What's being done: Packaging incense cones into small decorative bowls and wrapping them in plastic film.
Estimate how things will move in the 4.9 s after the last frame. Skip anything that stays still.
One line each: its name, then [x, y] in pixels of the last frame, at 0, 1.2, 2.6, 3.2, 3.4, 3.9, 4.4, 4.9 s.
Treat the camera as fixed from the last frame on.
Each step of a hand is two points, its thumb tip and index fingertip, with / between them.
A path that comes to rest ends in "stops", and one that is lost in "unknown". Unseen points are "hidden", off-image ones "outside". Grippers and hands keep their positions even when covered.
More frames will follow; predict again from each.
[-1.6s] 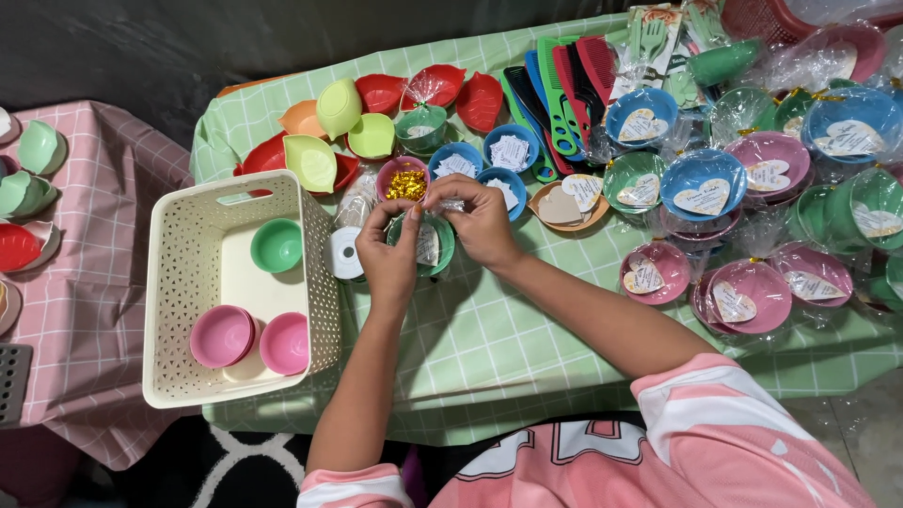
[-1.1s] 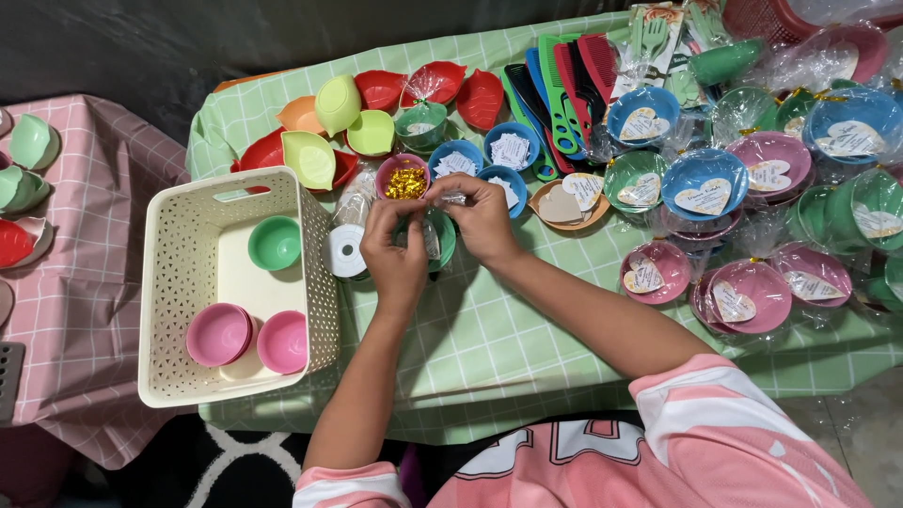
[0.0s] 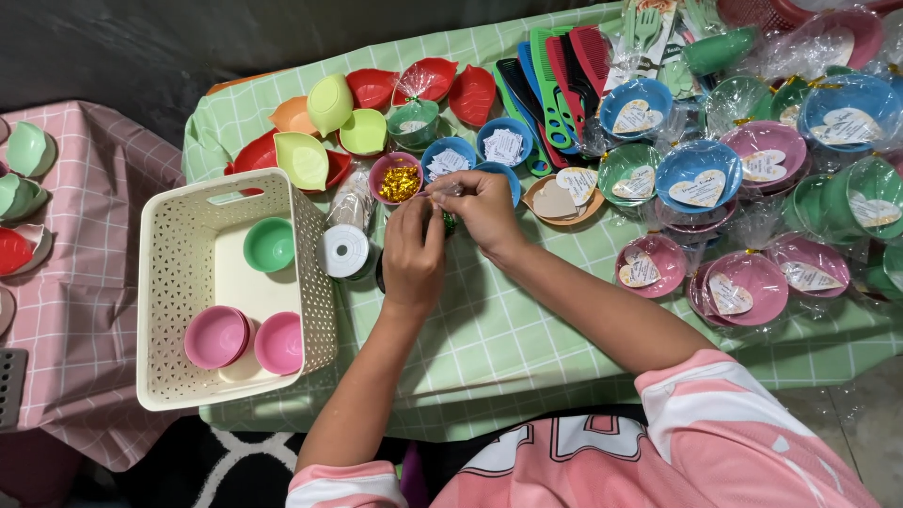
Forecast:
green bowl wrapped in film with tag: [443, 226] [429, 237] [452, 241] [440, 249] [438, 253] [450, 239] [449, 248] [446, 253]
left hand: [434, 207]/[437, 204] [432, 211]/[417, 197] [425, 208]/[428, 207] [408, 209]/[411, 217] [405, 208]/[412, 215] [420, 206]/[402, 185] [397, 203]/[398, 204] [414, 208]/[412, 210]
right hand: [427, 196]/[428, 180] [425, 182]/[420, 172] [431, 176]/[432, 167] [422, 193]/[421, 161] [430, 184]/[432, 143] [418, 216]/[420, 205] [417, 219]/[424, 222] [428, 229]/[431, 230]

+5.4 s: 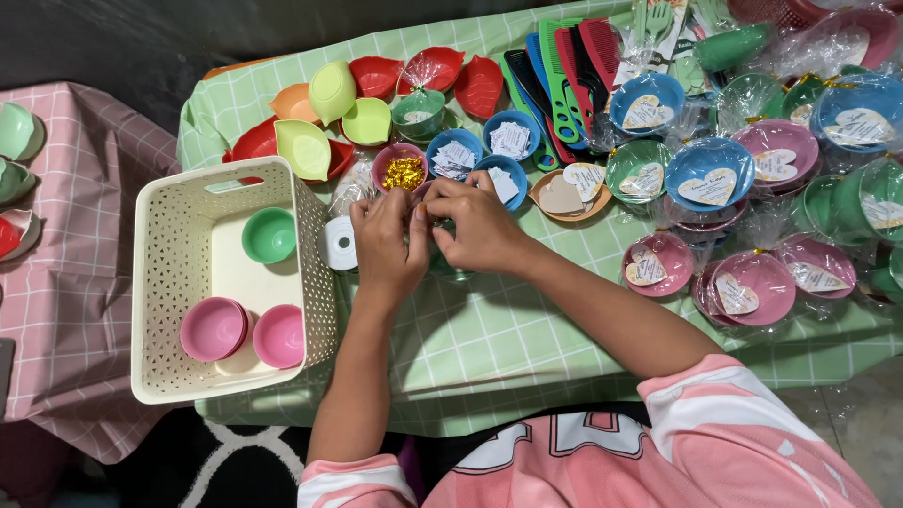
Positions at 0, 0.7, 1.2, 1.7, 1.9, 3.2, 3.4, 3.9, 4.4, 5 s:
green bowl wrapped in film with tag: [446, 257] [446, 259] [459, 228] [789, 150] stops
clear plastic bag: hidden hidden hidden hidden hidden outside outside [853, 45] [571, 211] [511, 234]
left hand: [419, 205]/[418, 214] [344, 199]/[354, 198] [366, 195]/[336, 183] [420, 202]/[420, 201] [419, 202]/[421, 203] [432, 211]/[434, 206] [428, 210]/[430, 204] [513, 239]/[516, 228] [515, 187]/[520, 184] [469, 186]/[466, 190]
right hand: [435, 232]/[428, 229] [422, 230]/[427, 228] [437, 193]/[443, 194] [813, 84]/[886, 48] [809, 100]/[852, 43] outside outside outside [630, 227]/[602, 193] [552, 181]/[549, 179]

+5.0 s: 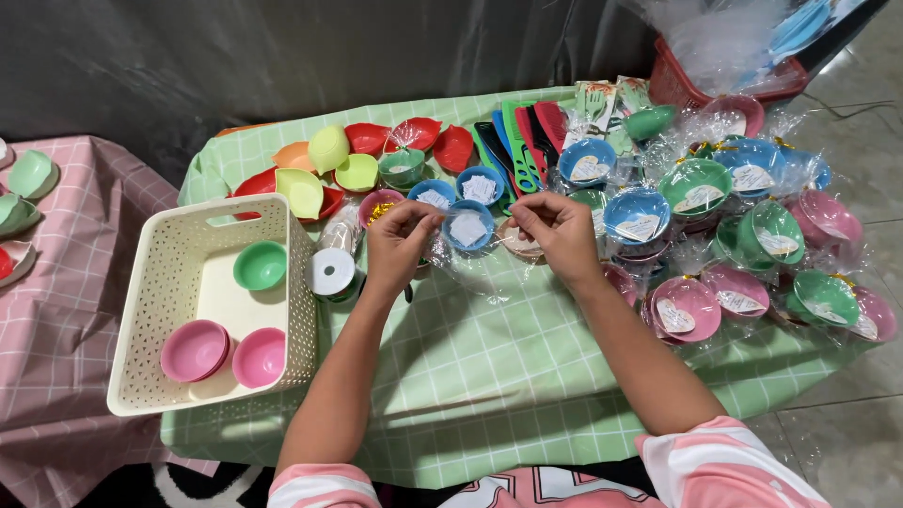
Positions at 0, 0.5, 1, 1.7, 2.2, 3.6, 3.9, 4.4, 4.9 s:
small green bowl: [260, 265] [260, 265] [260, 265] [252, 262] [444, 235] [485, 208] [488, 222] [483, 230] [466, 218]
clear plastic bag: [480, 254] [468, 247] [514, 265] [486, 287] [493, 328] [494, 258] [493, 263] [481, 269] [463, 268]
left hand: [444, 213]/[442, 216] [426, 207]/[414, 195] [434, 256]/[434, 236] [222, 269]/[217, 250] [422, 230]/[421, 204] [479, 245]/[462, 210] [470, 235]/[467, 210] [461, 226]/[463, 208] [443, 211]/[449, 189]
right hand: [513, 209]/[510, 208] [508, 228]/[499, 220] [530, 213]/[525, 203] [486, 243]/[491, 249] [476, 271]/[482, 270] [503, 217]/[506, 183] [498, 210]/[505, 197] [502, 210]/[496, 198] [524, 232]/[519, 221]

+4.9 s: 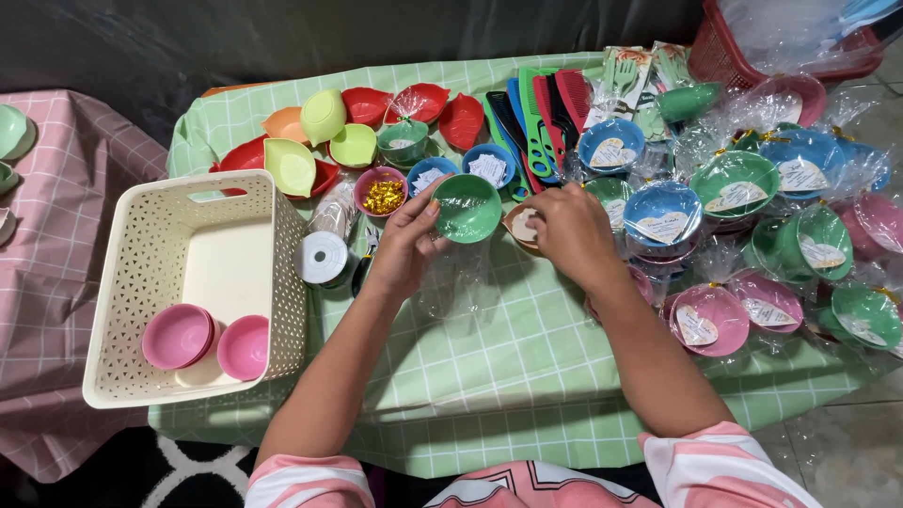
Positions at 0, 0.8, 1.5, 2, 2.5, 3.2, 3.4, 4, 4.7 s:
small green bowl: [466, 209] [473, 214] [488, 225] [483, 215] [466, 240] [489, 245] [492, 262] [484, 292] [488, 274]
clear plastic bag: [460, 265] [458, 273] [476, 288] [481, 283] [467, 290] [510, 279] [509, 291] [486, 297] [492, 270]
heart-shaped paper tag: hidden [534, 187] [487, 217] [491, 210] [480, 244] [500, 242] [503, 261] [493, 289] [496, 269]
left hand: [439, 202]/[448, 174] [449, 208]/[457, 181] [465, 223]/[472, 193] [455, 216]/[460, 188] [453, 216]/[457, 203] [456, 223]/[452, 231] [461, 227]/[456, 235] [454, 213]/[450, 218] [495, 241]/[489, 225]
right hand: [531, 223]/[526, 211] [552, 190]/[550, 163] [501, 204]/[503, 201] [520, 202]/[517, 170] [510, 223]/[484, 205] [509, 206]/[504, 207] [502, 215]/[500, 225] [480, 233]/[481, 243] [509, 213]/[507, 217]

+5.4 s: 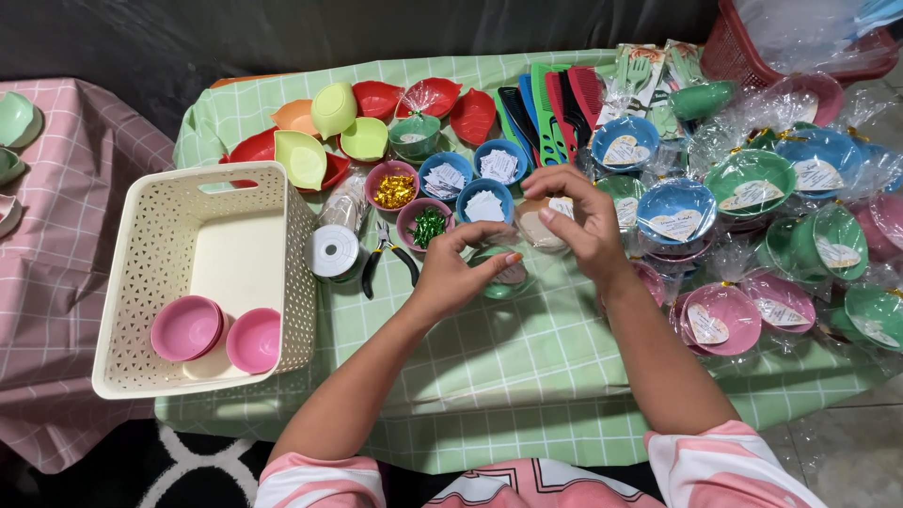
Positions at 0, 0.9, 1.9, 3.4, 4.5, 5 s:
small green bowl: [498, 272] [501, 279] [496, 254] [494, 255] [484, 272] [475, 278]
clear plastic bag: [508, 260] [508, 262] [486, 239] [493, 238] [481, 241] [477, 253]
heart-shaped paper tag: [509, 274] [508, 277] [496, 252] [498, 260] [482, 272] hidden
left hand: [520, 257]/[514, 228] [518, 255]/[519, 240] [447, 201]/[452, 205] [490, 222]/[489, 215] [468, 216]/[476, 207] [481, 223]/[480, 217]
right hand: [539, 212]/[526, 196] [520, 233]/[528, 231] [500, 228]/[495, 206] [511, 214]/[489, 215] [490, 234]/[485, 234] [483, 241]/[482, 249]

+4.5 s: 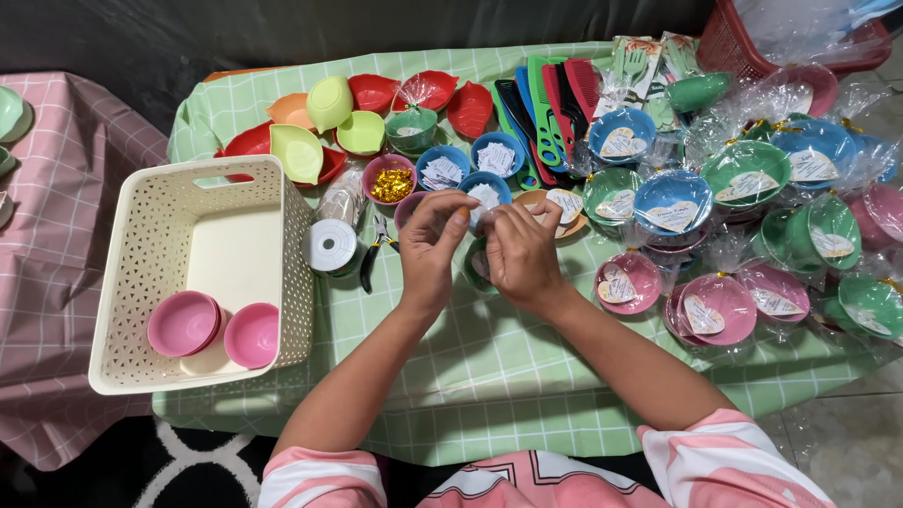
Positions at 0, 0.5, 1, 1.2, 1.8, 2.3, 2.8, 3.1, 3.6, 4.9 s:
small green bowl: [483, 264] [474, 270] [490, 265] [494, 262] [492, 262] [492, 266] [487, 274] [487, 280] [495, 263] [502, 264]
clear plastic bag: [480, 233] [475, 245] [492, 246] [494, 240] [491, 239] [488, 235] [483, 234] [479, 240] [494, 229] [505, 236]
left hand: [467, 208]/[475, 199] [480, 215]/[479, 208] [499, 224]/[499, 220] [492, 218]/[496, 217] [487, 217]/[486, 211] [476, 216]/[481, 210] [488, 217]/[484, 206] [489, 221]/[487, 210] [483, 215]/[469, 179] [500, 225]/[504, 212]
right hand: [489, 226]/[483, 226] [482, 234]/[481, 241] [509, 218]/[502, 229] [502, 222]/[500, 229] [496, 218]/[500, 227] [490, 226]/[495, 229] [476, 236]/[485, 232] [477, 241]/[485, 241] [501, 225]/[503, 236] [495, 225]/[491, 202]

